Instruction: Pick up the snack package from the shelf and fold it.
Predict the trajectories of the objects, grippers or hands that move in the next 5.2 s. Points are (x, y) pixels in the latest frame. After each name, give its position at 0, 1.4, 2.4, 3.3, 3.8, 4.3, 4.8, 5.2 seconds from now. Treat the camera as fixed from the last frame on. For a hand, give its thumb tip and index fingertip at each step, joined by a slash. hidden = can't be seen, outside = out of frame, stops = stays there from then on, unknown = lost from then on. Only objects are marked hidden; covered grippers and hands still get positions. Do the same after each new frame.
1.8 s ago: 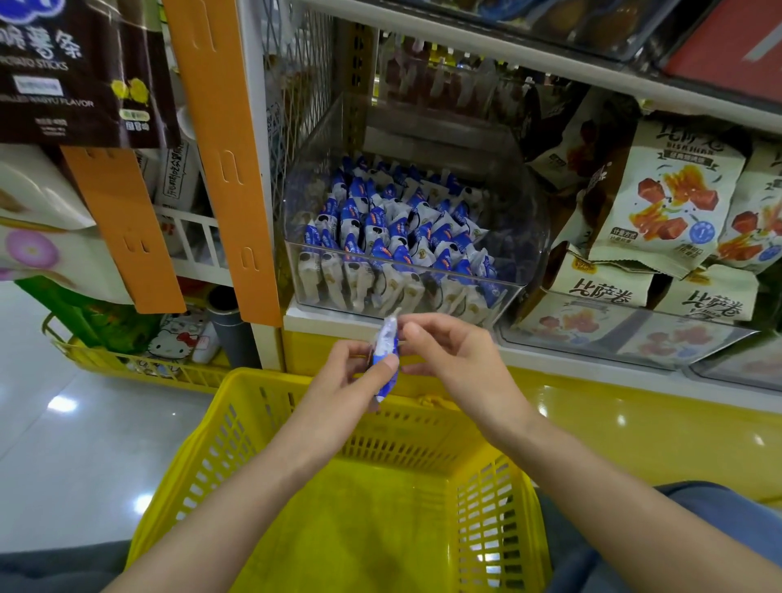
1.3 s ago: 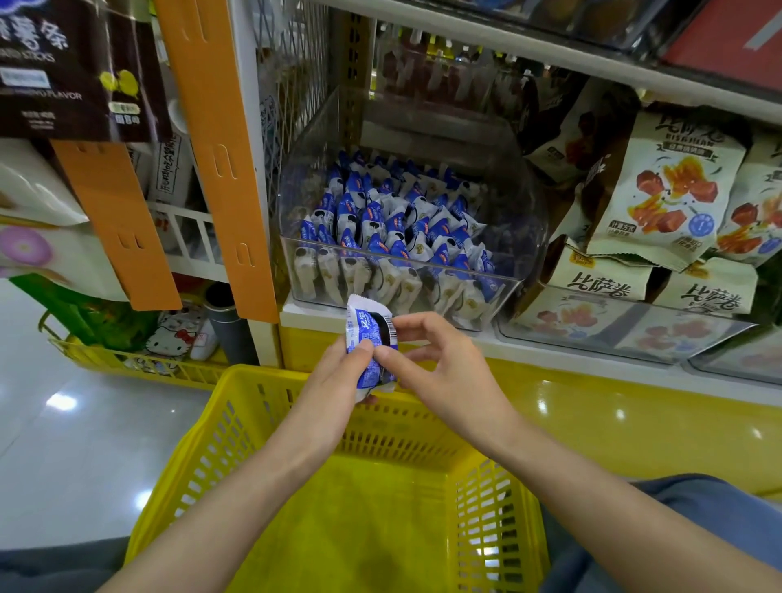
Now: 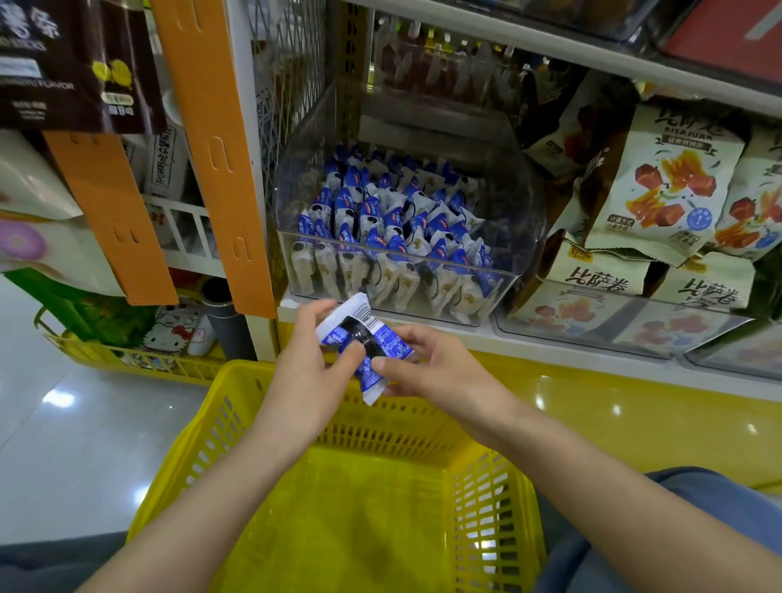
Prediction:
blue and white cookie packet: (365, 346) (365, 343) (351, 297) (390, 344) (442, 237) (429, 233) (422, 239) hidden
blue and white cookie packet: hidden hidden (438, 222) (388, 407) (397, 333) (352, 299) (356, 303) (390, 352)
left hand: (356, 339)/(345, 300) (373, 333)/(380, 316) (346, 281)/(340, 267) (397, 326)/(421, 329) (408, 340)/(403, 299) (361, 292)/(348, 271) (367, 296)/(350, 275) (401, 361)/(395, 323)
right hand: (369, 363)/(367, 340) (372, 346)/(375, 294) (446, 210)/(445, 215) (400, 304)/(386, 318) (451, 218)/(445, 221) (424, 249)/(443, 244) (414, 223)/(422, 229) (391, 309)/(390, 321)

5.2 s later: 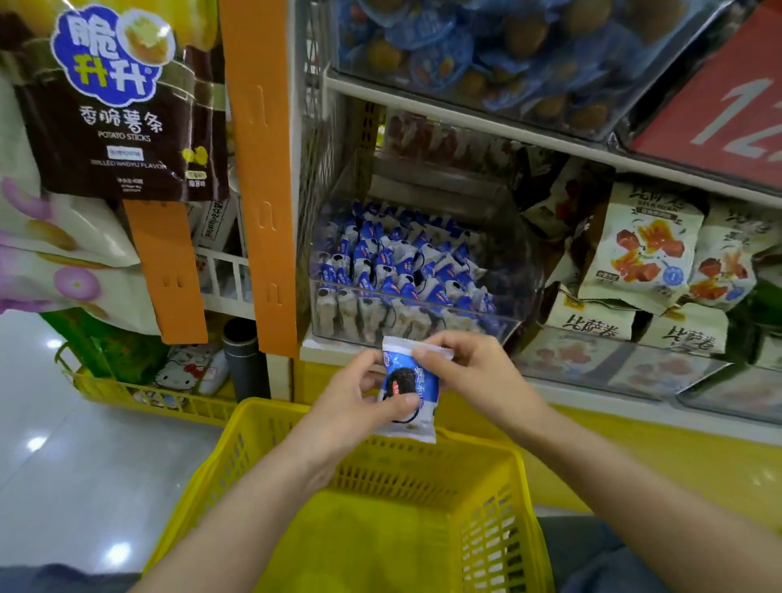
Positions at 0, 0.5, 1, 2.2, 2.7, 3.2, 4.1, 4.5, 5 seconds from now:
blue and white cookie packet: (409, 389) (410, 435) (407, 372) (399, 421) (383, 372) (415, 377) (403, 407) (403, 409) (400, 385)
left hand: (420, 398)/(413, 362) (401, 378)/(409, 402) (365, 359)/(377, 365) (392, 372)/(389, 372) (377, 355)/(400, 363) (401, 381)/(384, 347) (390, 383)/(382, 374) (389, 385)/(384, 388) (381, 382)/(401, 362)
right hand: (410, 350)/(409, 360) (401, 393)/(409, 392) (432, 376)/(433, 368) (405, 377)/(407, 385) (402, 404)/(400, 395) (420, 363)/(417, 360) (390, 401)/(410, 383) (392, 406)/(409, 387) (408, 374)/(403, 355)

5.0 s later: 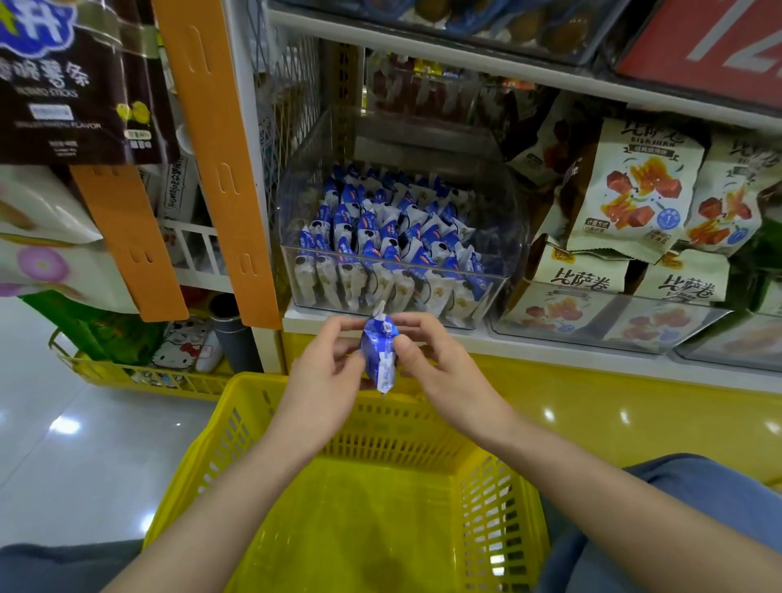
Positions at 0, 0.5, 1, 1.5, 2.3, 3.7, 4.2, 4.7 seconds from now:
blue and white cookie packet: (380, 350) (403, 347) (366, 296) (350, 278) (360, 282) (432, 260) hidden hidden
blue and white cookie packet: hidden hidden hidden hidden (389, 327) (359, 306) (364, 309) (382, 357)
left hand: (362, 348)/(380, 326) (401, 332)/(409, 332) (357, 284)/(360, 271) (345, 267)/(335, 254) (346, 280)/(394, 285) (346, 284)/(355, 290) (351, 295)/(353, 291) (374, 316)/(388, 320)
right hand: (387, 339)/(382, 319) (397, 321)/(402, 326) (440, 224)/(433, 225) (446, 251)/(447, 261) (403, 274)/(400, 282) (425, 261)/(453, 260) (409, 212)/(406, 221) (387, 329)/(385, 334)

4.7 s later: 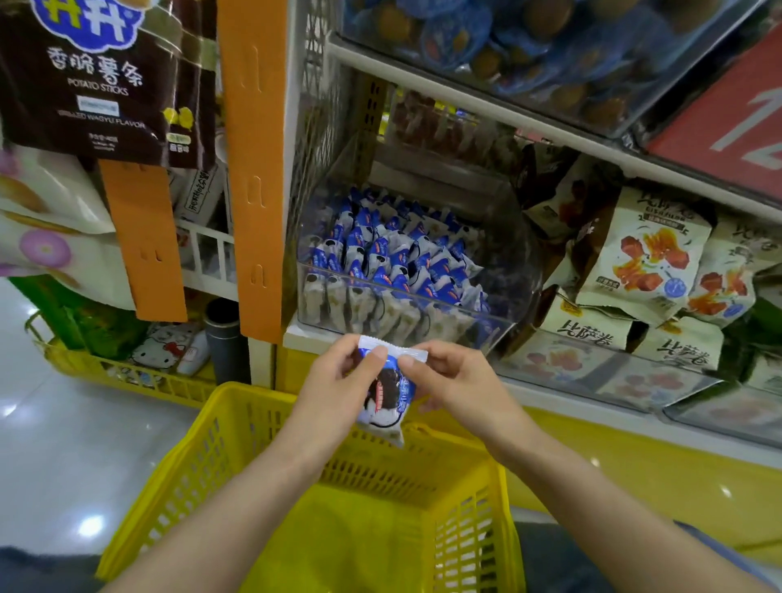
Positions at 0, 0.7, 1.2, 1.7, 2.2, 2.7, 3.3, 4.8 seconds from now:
blue and white cookie packet: (387, 389) (402, 352) (383, 373) (383, 392) (391, 386) (381, 343) (402, 368) (395, 332)
left hand: (384, 346)/(397, 351) (393, 361)/(385, 346) (363, 341)/(371, 352) (389, 360)/(391, 371) (384, 363)/(380, 363) (372, 344)/(380, 334) (413, 388)/(396, 356) (396, 335)/(395, 314)
right hand: (395, 360)/(393, 365) (426, 343)/(422, 346) (386, 414)/(389, 376) (389, 373)/(389, 363) (406, 366)/(404, 362) (385, 390)/(380, 374) (405, 360)/(410, 360) (446, 286)/(436, 284)

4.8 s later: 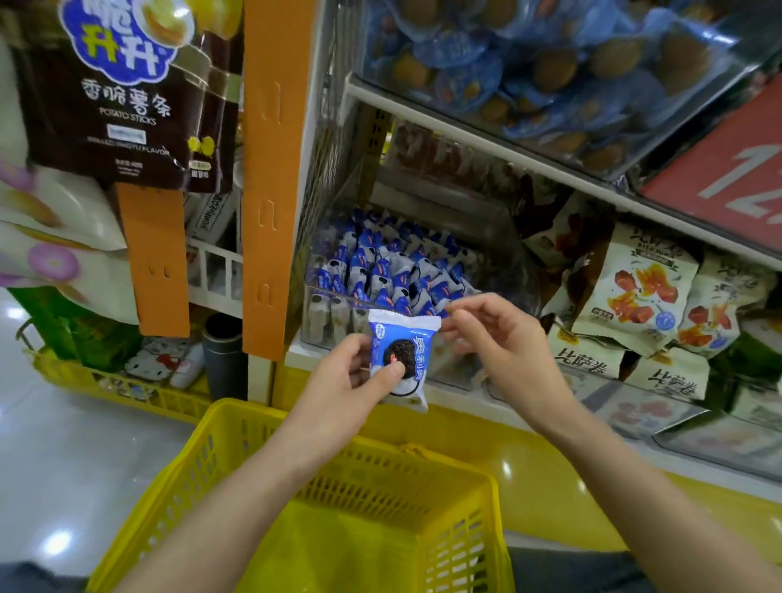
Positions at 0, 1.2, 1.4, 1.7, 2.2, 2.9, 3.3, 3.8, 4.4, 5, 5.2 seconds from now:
blue and white cookie packet: (401, 357) (396, 305) (400, 313) (411, 348) (428, 333) (471, 310) (471, 307) (455, 307) (472, 306) (470, 320) (465, 321)
blue and white cookie packet: hidden (483, 274) (459, 337) (438, 385) (414, 390) (384, 333) (382, 328) (383, 332) (373, 329) (380, 309) (421, 276)
left hand: (401, 359)/(401, 340) (388, 305)/(388, 295) (381, 313)/(389, 291) (395, 334)/(410, 325) (387, 324)/(422, 332) (376, 322)/(376, 309) (373, 313)/(369, 301) (375, 314)/(371, 304) (365, 309)/(366, 304) (370, 276)/(381, 282) (411, 239)/(418, 253)
right hand: (450, 313)/(441, 312) (507, 231)/(499, 234) (475, 278)/(474, 287) (444, 312)/(439, 323) (443, 310)/(433, 322) (464, 302)/(479, 293) (474, 296)/(481, 286) (451, 290)/(465, 299) (465, 303)/(474, 300) (462, 298)/(462, 309) (469, 304)/(461, 310)

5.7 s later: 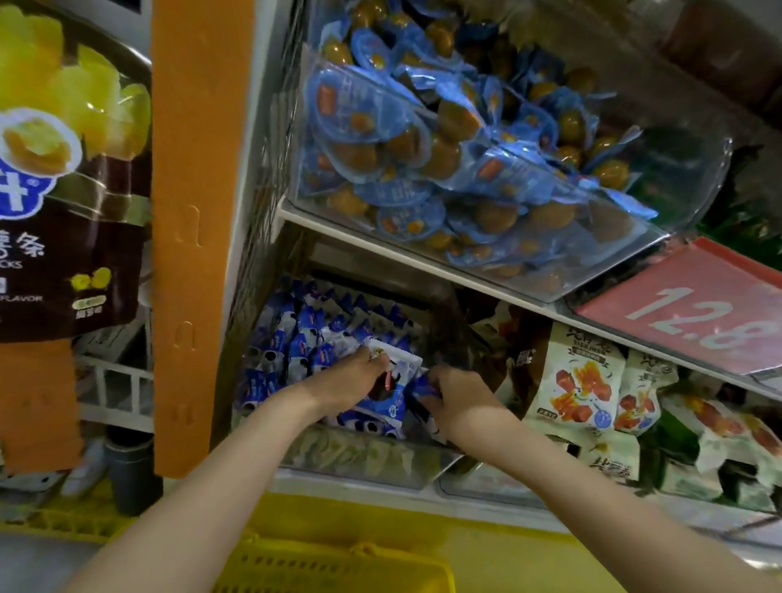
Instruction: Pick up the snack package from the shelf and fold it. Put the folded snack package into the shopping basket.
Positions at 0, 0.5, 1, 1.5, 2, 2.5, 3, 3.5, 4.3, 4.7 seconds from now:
blue and white cookie packet: (386, 381) (348, 379) (332, 493) (326, 583) outside outside outside outside outside outside
left hand: (382, 354)/(386, 362) (342, 335)/(346, 341) (317, 426)/(327, 436) (324, 530)/(339, 532) (319, 521)/(340, 535) (363, 583)/outside (355, 589)/(339, 583) outside outside outside/(324, 585)
right hand: (419, 389)/(422, 380) (418, 413)/(419, 401) (379, 431)/(374, 431) (332, 590)/(330, 542) (347, 552)/(346, 559) (376, 547)/(367, 573) (384, 582)/outside outside outside outside/(451, 592)

